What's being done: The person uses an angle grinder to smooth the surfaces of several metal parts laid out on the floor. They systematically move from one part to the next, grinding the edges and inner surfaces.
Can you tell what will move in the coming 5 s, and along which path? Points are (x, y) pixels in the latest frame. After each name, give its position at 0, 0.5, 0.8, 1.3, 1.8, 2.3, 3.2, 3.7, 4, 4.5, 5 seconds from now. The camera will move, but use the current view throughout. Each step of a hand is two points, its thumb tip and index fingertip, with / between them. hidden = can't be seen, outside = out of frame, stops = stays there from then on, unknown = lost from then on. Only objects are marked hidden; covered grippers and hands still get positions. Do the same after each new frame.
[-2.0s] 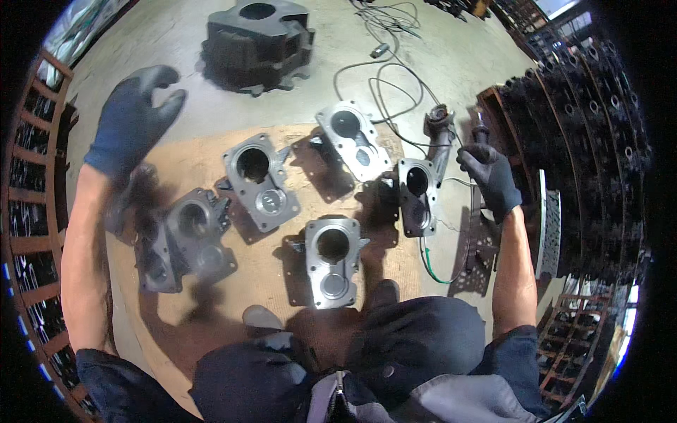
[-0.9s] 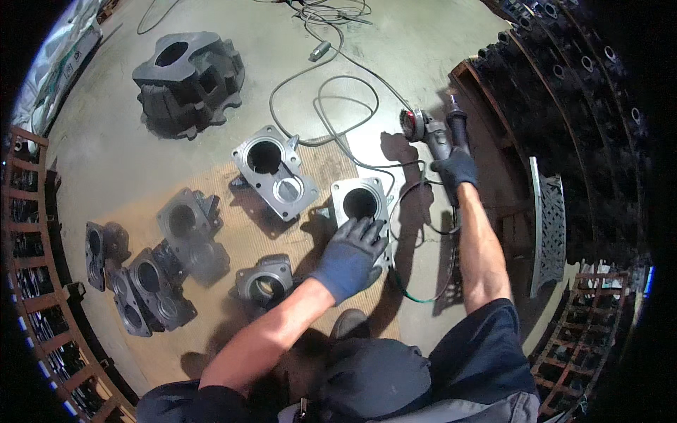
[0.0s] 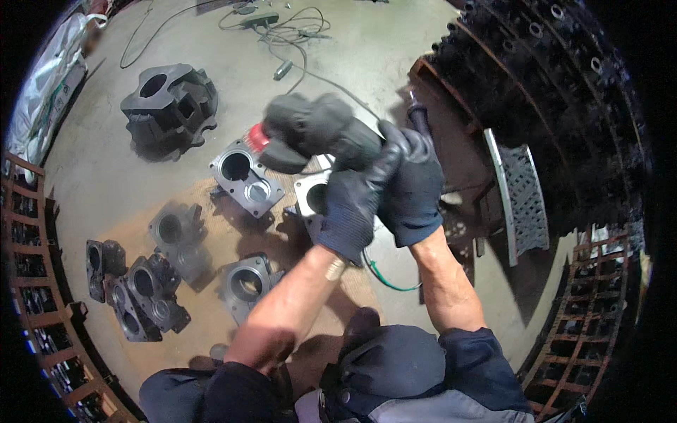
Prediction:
gray angle grinder with red wire brush: (341, 137) (353, 160) (391, 129) (484, 144) (452, 202) (432, 235) (423, 240) (411, 250) (398, 268) (395, 268) (393, 271)
left hand: (396, 154)/(391, 151) (375, 179)/(396, 142) (427, 132)/(420, 124) (512, 111)/(514, 114) (458, 218)/(461, 183) (446, 260)/(447, 235) (445, 299)/(439, 288) (448, 301)/(450, 278) (435, 296)/(437, 275) (430, 300)/(432, 276) (427, 301)/(429, 278)
right hand: (375, 163)/(388, 125) (448, 213)/(383, 214) (416, 222)/(401, 179) (435, 242)/(429, 229) (436, 300)/(434, 280) (454, 268)/(425, 260) (434, 239)/(415, 236) (406, 269)/(413, 234) (396, 286)/(404, 244) (390, 286)/(399, 247) (384, 296)/(392, 260)

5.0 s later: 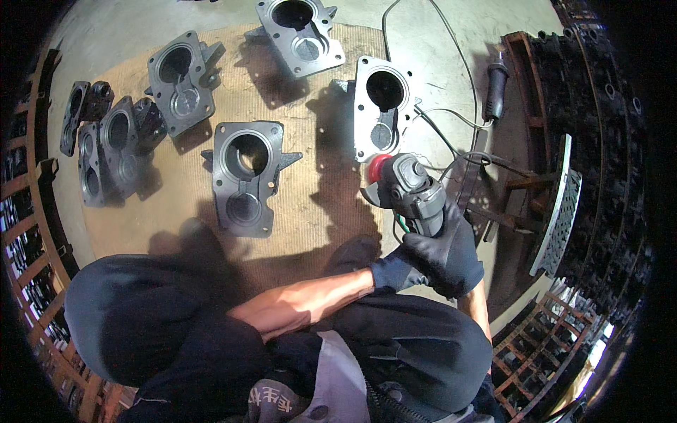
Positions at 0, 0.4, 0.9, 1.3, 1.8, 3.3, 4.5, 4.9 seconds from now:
gray angle grinder with red wire brush: (424, 213) (415, 216) (409, 213) (410, 210) (411, 207) (408, 130) (443, 111) (434, 191)
left hand: (439, 264)/(449, 239) (436, 267)/(446, 241) (432, 266)/(442, 240) (433, 265)/(443, 239) (432, 262)/(441, 235) (436, 177)/(440, 161) (461, 170)/(470, 161) (442, 229)/(449, 219)
right hand: (407, 237)/(429, 200) (404, 234)/(423, 199) (400, 224)/(412, 197) (403, 226)/(417, 200) (398, 224)/(415, 197) (402, 145)/(419, 121) (438, 128)/(453, 110) (421, 197)/(438, 173)

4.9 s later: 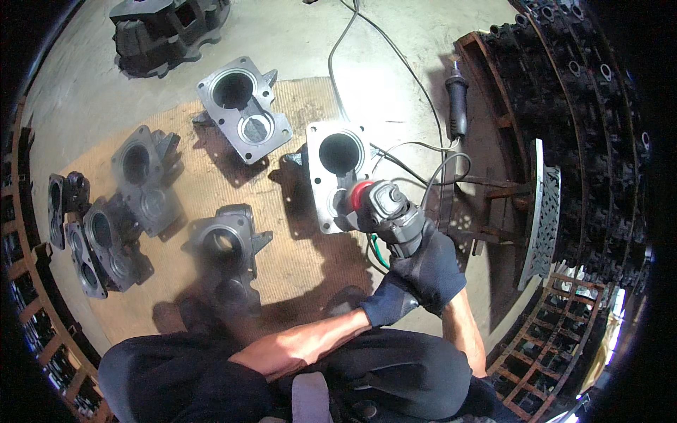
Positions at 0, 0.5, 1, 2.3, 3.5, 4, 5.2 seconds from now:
gray angle grinder with red wire brush: (404, 234) (401, 224) (406, 241) (410, 251) (418, 259) (403, 255) (366, 150)
left hand: (420, 266)/(426, 252) (425, 279)/(431, 261) (422, 304)/(427, 286) (429, 311)/(433, 289) (425, 316)/(432, 304) (427, 312)/(431, 295) (409, 203)/(412, 186)
right hand: (390, 248)/(404, 218) (396, 246)/(404, 219) (395, 269)/(408, 245) (400, 276)/(415, 251) (398, 283)/(415, 251) (394, 279)/(408, 250) (360, 182)/(365, 149)

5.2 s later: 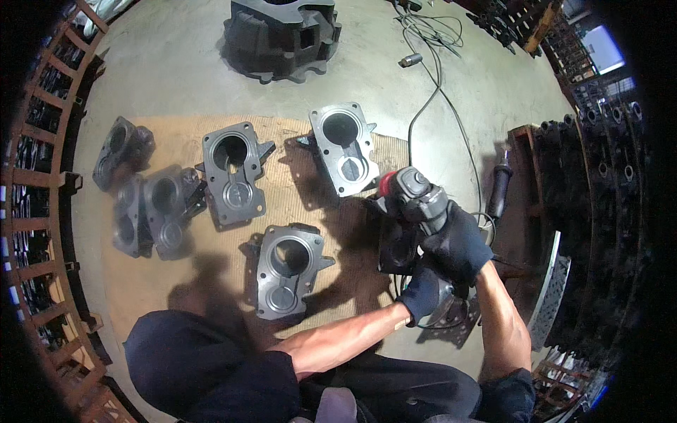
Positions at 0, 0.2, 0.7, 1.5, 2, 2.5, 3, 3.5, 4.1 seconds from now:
gray angle grinder with red wire brush: (431, 214) (415, 206) (402, 167) (386, 124) (387, 177) (378, 155) (376, 175) (383, 184) (382, 187)
left hand: (449, 266)/(455, 252) (442, 252)/(445, 241) (428, 219)/(427, 202) (430, 189)/(419, 171) (432, 240)/(418, 219) (419, 225)/(410, 204) (426, 250)/(416, 232) (427, 263)/(416, 238) (421, 260)/(415, 239)
right hand: (424, 238)/(433, 213) (411, 227)/(427, 207) (396, 182)/(408, 167) (374, 148)/(385, 133) (378, 193)/(381, 171) (367, 175)/(374, 155) (371, 201)/(378, 176) (373, 205)/(382, 185) (374, 209)/(382, 187)

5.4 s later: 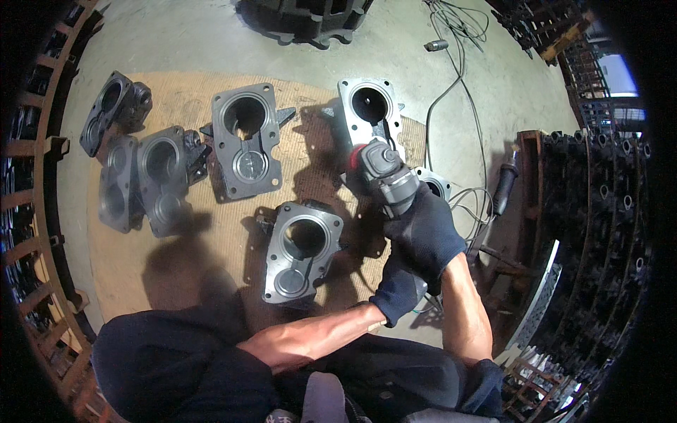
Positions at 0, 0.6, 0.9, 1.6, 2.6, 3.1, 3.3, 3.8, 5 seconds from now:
gray angle grinder with red wire brush: (398, 194) (415, 216) (411, 216) (430, 171) (390, 151) (425, 202) (408, 197) (367, 183) (362, 225)
left hand: (420, 257)/(425, 248) (438, 291)/(430, 267) (438, 288)/(429, 264) (450, 243)/(446, 220) (414, 224)/(413, 210) (438, 268)/(436, 248) (434, 270)/(427, 250) (411, 258)/(405, 241) (397, 263)/(409, 249)
right hand: (390, 224)/(404, 199) (399, 245)/(419, 216) (398, 238)/(419, 212) (416, 193)/(427, 174) (387, 179)/(396, 161) (413, 226)/(422, 211) (403, 226)/(409, 206) (362, 226)/(375, 196) (357, 261)/(371, 229)

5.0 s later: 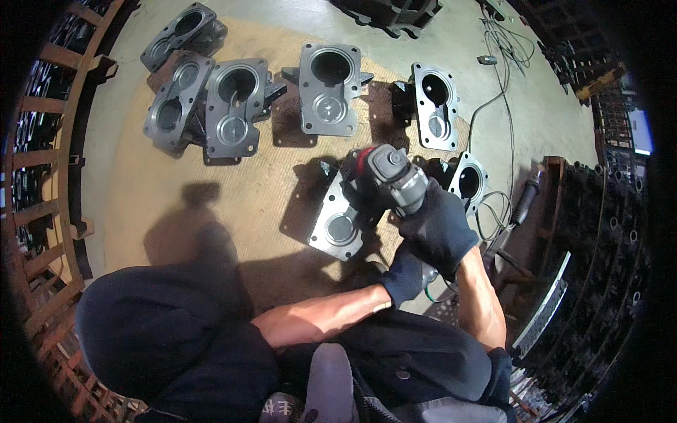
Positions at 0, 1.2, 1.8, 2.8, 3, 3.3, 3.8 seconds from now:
gray angle grinder with red wire brush: (408, 194) (394, 235) (380, 238) (369, 247) (356, 270) (376, 247) (371, 240)
left hand: (431, 239)/(442, 229) (422, 293)/(422, 276) (393, 286)/(401, 277) (386, 288)/(399, 280) (384, 312)/(395, 303) (383, 288)/(398, 282) (390, 288)/(403, 283)
right hand: (406, 220)/(421, 194) (378, 252)/(399, 221) (361, 257)/(382, 231) (362, 277)/(375, 248) (352, 292)/(367, 265) (357, 277)/(374, 251) (363, 275)/(379, 249)

